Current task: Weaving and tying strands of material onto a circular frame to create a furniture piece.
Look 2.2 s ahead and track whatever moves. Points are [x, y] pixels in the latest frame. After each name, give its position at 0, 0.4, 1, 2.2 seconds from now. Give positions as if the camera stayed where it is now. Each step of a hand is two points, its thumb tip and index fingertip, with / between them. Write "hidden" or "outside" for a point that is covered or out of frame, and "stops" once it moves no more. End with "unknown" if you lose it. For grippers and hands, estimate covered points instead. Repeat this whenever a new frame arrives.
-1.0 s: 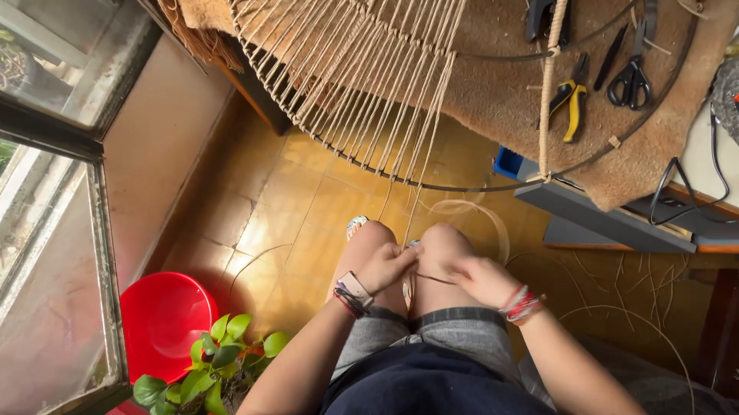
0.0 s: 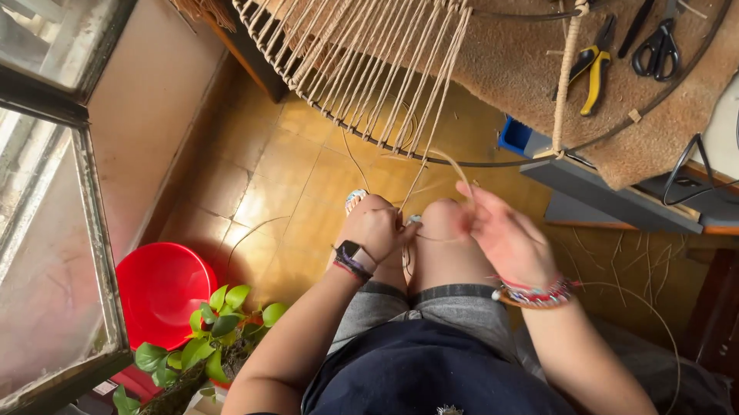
long beige weaving strand: [406, 210] [406, 209] [428, 152] [477, 126]
left hand: [417, 229]/[394, 229] [417, 221]/[395, 225] [432, 124]/[424, 130] [463, 116]/[457, 133]
right hand: [473, 216]/[447, 222] [484, 212]/[449, 201] [447, 147]/[444, 153] [548, 14]/[485, 46]

